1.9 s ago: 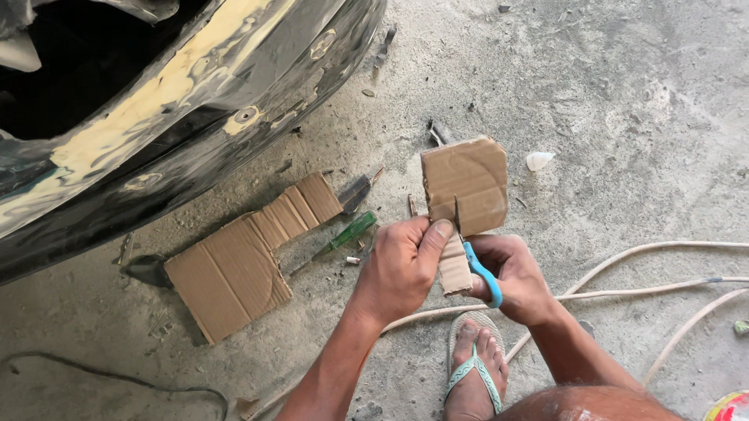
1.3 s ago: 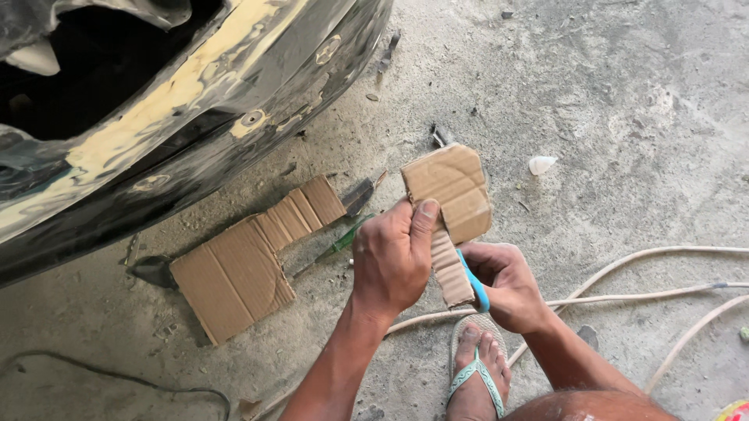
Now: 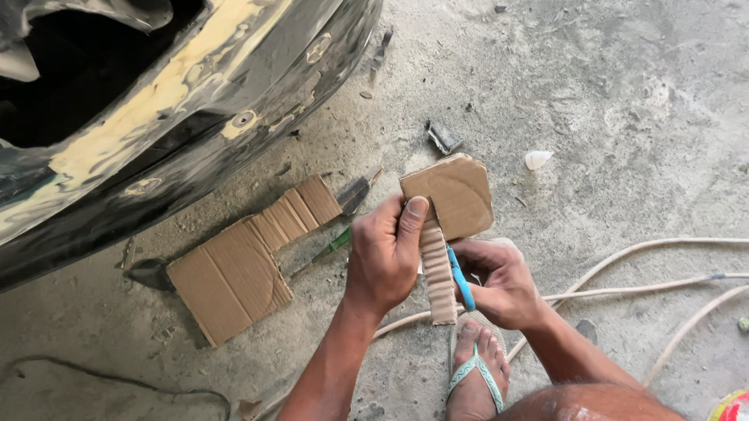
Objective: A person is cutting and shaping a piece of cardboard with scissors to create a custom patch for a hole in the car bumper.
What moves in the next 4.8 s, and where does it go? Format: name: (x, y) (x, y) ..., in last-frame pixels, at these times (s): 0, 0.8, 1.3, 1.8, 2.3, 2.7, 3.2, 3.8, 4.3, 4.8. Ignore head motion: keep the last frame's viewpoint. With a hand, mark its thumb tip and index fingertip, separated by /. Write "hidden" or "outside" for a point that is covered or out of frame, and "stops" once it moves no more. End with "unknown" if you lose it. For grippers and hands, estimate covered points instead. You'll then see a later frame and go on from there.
cardboard patch piece: (452, 199) (466, 208) (470, 210) (471, 210) (469, 213) (468, 214) (467, 218) (441, 203) (448, 172) (199, 94)
blue-handled scissors: (454, 264) (470, 265) (471, 265) (471, 262) (468, 259) (466, 257) (467, 254) (511, 217) (512, 231) (504, 248)
narrow cardboard offcut strip: (438, 275) (451, 291) (454, 291) (455, 288) (450, 289) (446, 281) (443, 282) hidden hidden hidden
left hand: (415, 197)/(422, 234) (436, 207)/(425, 245) (440, 214)/(435, 254) (429, 209)/(430, 247) (431, 210)/(429, 253) (436, 214)/(430, 258) (446, 222)/(439, 265) (422, 235)/(401, 220) (439, 192)/(435, 194) (89, 153)/(99, 152)
right hand: (435, 283)/(428, 265) (459, 294)/(446, 276) (455, 296)/(443, 277) (454, 290)/(447, 278) (448, 291)/(449, 283) (446, 291)/(447, 283) (454, 283)/(448, 280) (508, 241)/(514, 198) (528, 236)/(511, 205) (329, 51)/(272, 18)

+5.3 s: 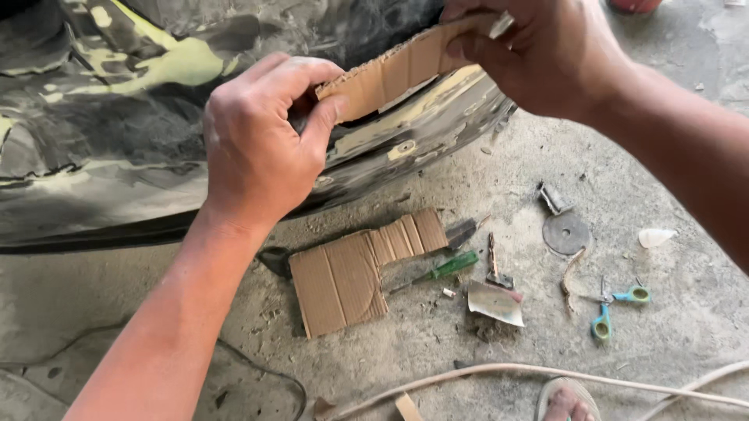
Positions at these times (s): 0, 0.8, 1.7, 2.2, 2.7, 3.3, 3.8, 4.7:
cardboard patch piece: (404, 70) (405, 73) (400, 75) (405, 66) (404, 53) (424, 50) stops
left hand: (341, 99)/(339, 78) (339, 96)/(348, 73) (340, 86)/(337, 76) (354, 97)/(354, 79) (343, 82)/(338, 58) (358, 76)/(350, 58) (354, 79)/(349, 65) (356, 76)/(352, 57)
right hand: (459, 42)/(455, 15) (466, 22)/(462, 17) (464, 23)/outside (470, 33)/(453, 14) (473, 23)/outside outside outside (466, 8)/outside

